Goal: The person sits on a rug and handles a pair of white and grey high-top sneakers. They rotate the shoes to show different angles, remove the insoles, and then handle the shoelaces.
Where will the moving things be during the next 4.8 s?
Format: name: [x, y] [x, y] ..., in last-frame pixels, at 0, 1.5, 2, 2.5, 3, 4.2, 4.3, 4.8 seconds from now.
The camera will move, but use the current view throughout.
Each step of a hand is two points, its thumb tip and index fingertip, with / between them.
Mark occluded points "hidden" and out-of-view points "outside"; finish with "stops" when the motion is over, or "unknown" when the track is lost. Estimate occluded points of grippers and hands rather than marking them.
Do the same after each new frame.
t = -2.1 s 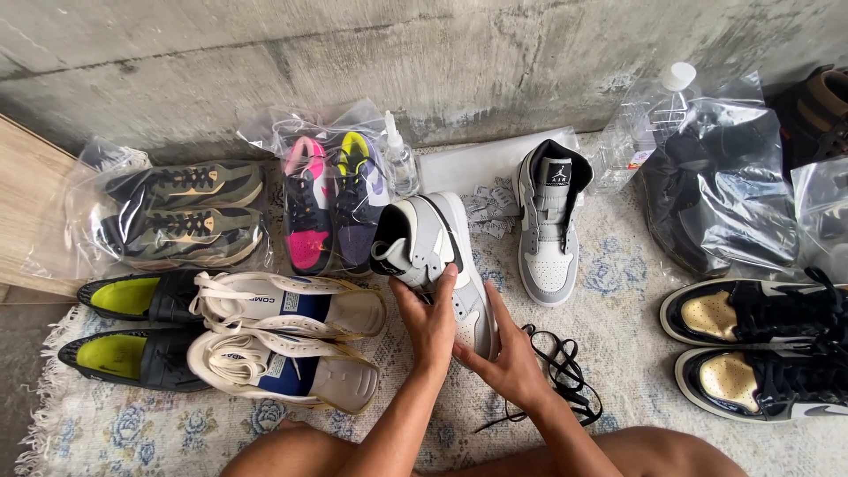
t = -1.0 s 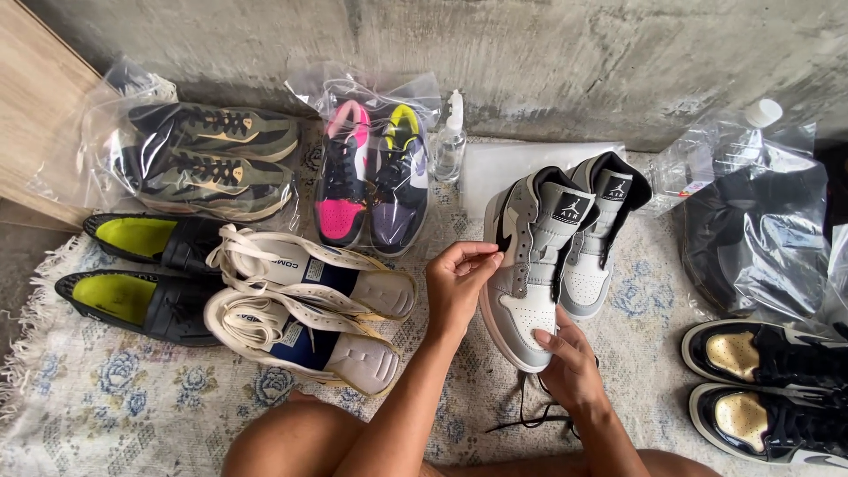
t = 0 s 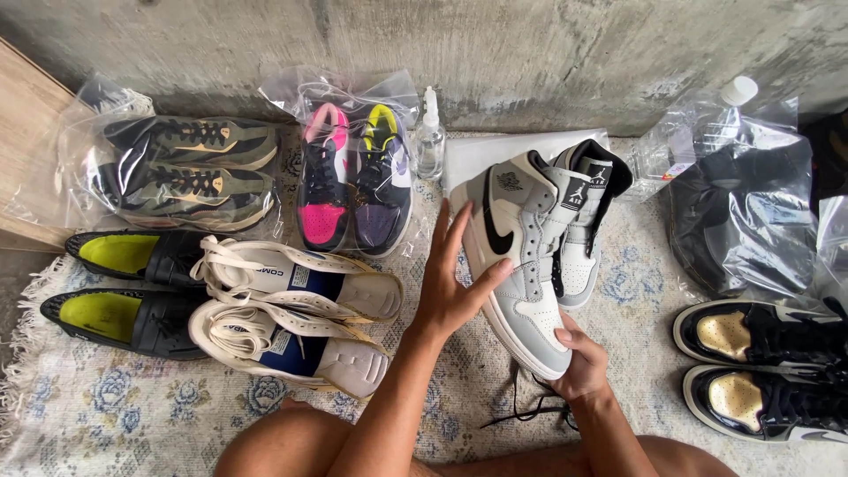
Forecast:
white and grey high-top sneaker: [521, 254] [529, 246] [528, 249] [520, 257] [456, 282] [532, 220] [526, 204] [497, 181]
left hand: [509, 266]/[471, 200] [549, 298]/[514, 234] [556, 320]/[556, 260] [519, 281]/[507, 222] [421, 228]/[439, 194] [489, 235]/[492, 235] [482, 232]/[483, 238] [469, 223]/[470, 241]
right hand: [560, 337]/[528, 297] [546, 348]/[578, 256] [562, 352]/[578, 255] [501, 370]/[522, 277] [484, 382]/[454, 327] [497, 311]/[511, 252] [491, 293]/[499, 235] [484, 259]/[477, 211]

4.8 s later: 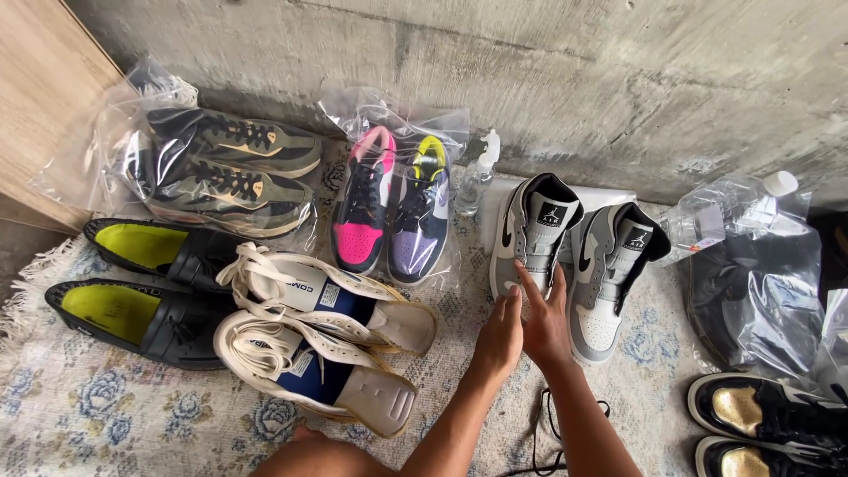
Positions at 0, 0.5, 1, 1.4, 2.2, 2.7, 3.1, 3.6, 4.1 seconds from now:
white and grey high-top sneaker: [534, 238] [534, 258] [527, 265] [527, 265] [533, 268] [516, 260] [511, 313] [553, 456] [606, 407]
black shoelaces: [547, 435] [547, 435] [543, 441] [518, 476] outside stops
left hand: [522, 282]/[508, 296] [541, 339]/[511, 315] [553, 401]/[527, 367] [546, 390]/[539, 373] [583, 344]/[532, 311] [580, 292]/[518, 269] [579, 364]/[530, 327] outside [574, 436]/[507, 393]
right hand: [514, 314]/[516, 266] [561, 431]/[586, 379] [559, 471]/[569, 425] outside [664, 434]/[681, 415] [654, 420]/[667, 401] [658, 404]/[655, 379] [660, 471]/[628, 424] outside/[718, 442]

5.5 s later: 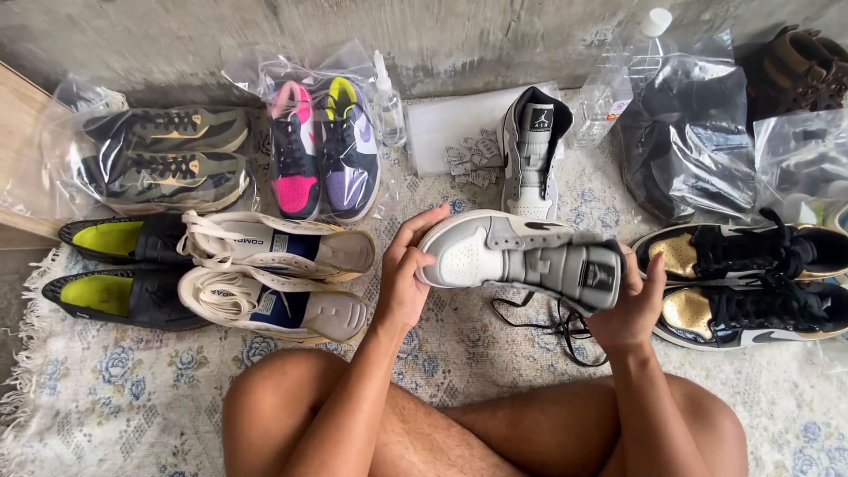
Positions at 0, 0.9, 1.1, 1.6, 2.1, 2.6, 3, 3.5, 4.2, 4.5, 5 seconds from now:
white and grey high-top sneaker: [519, 261] [512, 270] [514, 270] [515, 268] [515, 272] [521, 266] [515, 261] [523, 270] [518, 268] [493, 268] [507, 258]
left hand: [433, 251]/[440, 205] [464, 270]/[449, 230] [457, 253]/[442, 215] [423, 244]/[432, 236] [430, 244]/[427, 255] [479, 291]/[468, 237] [447, 243]/[430, 241] [428, 242]/[432, 223] [442, 236]/[410, 215] [415, 236]/[415, 236] [394, 226]/[410, 228]
right hand: [665, 258]/[612, 240] [592, 265]/[596, 234] [579, 271]/[604, 235] [590, 277]/[599, 239] [540, 316]/[583, 242] [608, 258]/[597, 232] [552, 292]/[572, 247] [551, 289]/[614, 230] [537, 316]/[630, 235] [577, 281]/[571, 239] [543, 296]/[601, 231]

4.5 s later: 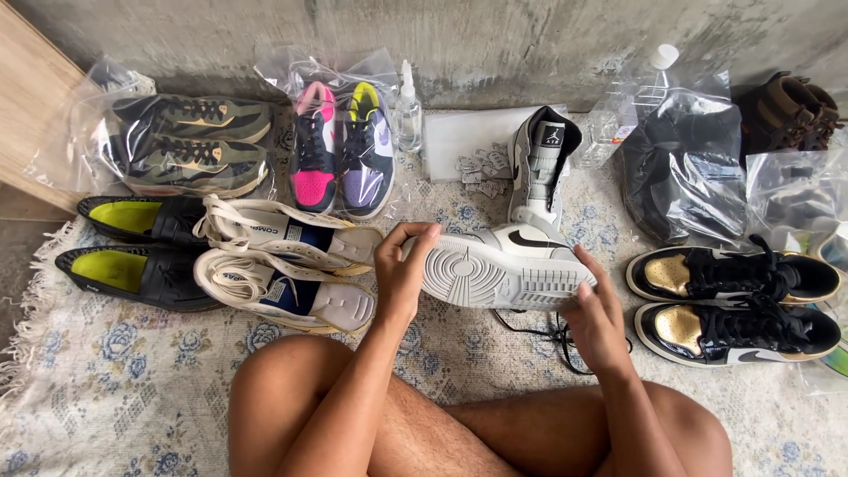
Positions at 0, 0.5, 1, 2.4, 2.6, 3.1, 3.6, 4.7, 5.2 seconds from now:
white and grey high-top sneaker: [507, 269] [522, 260] [518, 264] [518, 265] [519, 268] [530, 266] [543, 296] [550, 290] [555, 302]
left hand: [438, 233]/[437, 233] [418, 222]/[430, 228] [445, 230]/[448, 217] [455, 242]/[453, 230] [466, 245]/[461, 226] [483, 261]/[479, 240] [493, 334]/[483, 256] [467, 283]/[461, 266] [495, 311]/[477, 267]
right hand: [587, 287]/[582, 248] [554, 299]/[611, 241] [634, 304]/[600, 237] [575, 283]/[568, 267] [621, 275]/[593, 260] [626, 280]/[606, 273] [638, 309]/[602, 285] [612, 297]/[643, 235] [627, 310]/[643, 269]

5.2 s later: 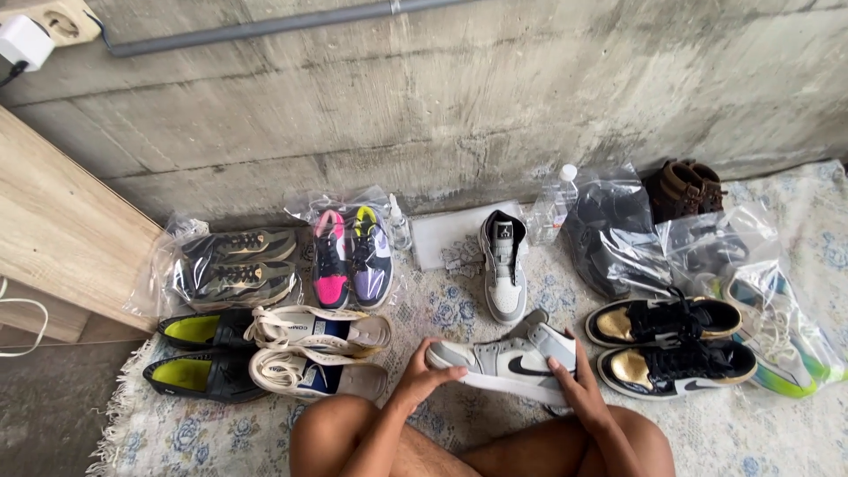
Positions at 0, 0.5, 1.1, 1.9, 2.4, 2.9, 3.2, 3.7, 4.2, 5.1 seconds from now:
white and grey high-top sneaker: [506, 362] [514, 344] [514, 351] [509, 330] [493, 328] [493, 341] [508, 345] [516, 364] [512, 371] [499, 343]
left hand: [462, 373]/[452, 341] [494, 381]/[473, 350] [462, 379]/[461, 359] [492, 420]/[488, 378] [458, 333]/[456, 306] [509, 388]/[504, 374] [492, 401]/[496, 359] [427, 330]/[443, 339] [445, 358]/[455, 356] [515, 417]/[491, 367]
right hand: [554, 363]/[566, 331] [593, 332]/[540, 315] [568, 351]/[567, 305] [490, 375]/[511, 347] [514, 365]/[522, 328] [510, 381]/[515, 356] [546, 379]/[538, 365] [586, 372]/[550, 369] [563, 373]/[572, 342] [495, 400]/[524, 345]

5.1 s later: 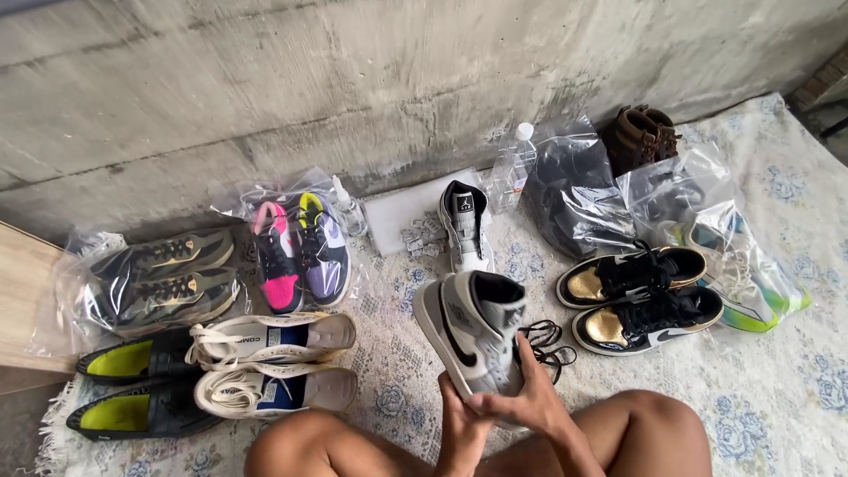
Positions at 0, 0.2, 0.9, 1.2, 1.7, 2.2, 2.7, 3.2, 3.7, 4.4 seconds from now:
white and grey high-top sneaker: [473, 338] [480, 350] [449, 347] [465, 358] [452, 365] [439, 353] stops
black shoelaces: [549, 350] [549, 350] [549, 350] [549, 350] [549, 350] [549, 350] [549, 350] [516, 363] [506, 375] [513, 357]
left hand: [500, 415]/[469, 364] [451, 397]/[451, 362] [429, 358]/[407, 335] [406, 387]/[401, 331] [406, 334]/[412, 290] [437, 362]/[410, 310] [438, 376]/[412, 325] [433, 373]/[418, 350] [455, 390]/[457, 375] [464, 362]/[471, 372]
right hand: [476, 403]/[500, 334] [494, 415]/[524, 335] [511, 363]/[502, 344] [497, 378]/[508, 341] [469, 424]/[497, 372] [447, 402]/[473, 374] [475, 389]/[484, 372] [530, 369]/[525, 357] [522, 371]/[515, 354] [551, 369]/[535, 332]

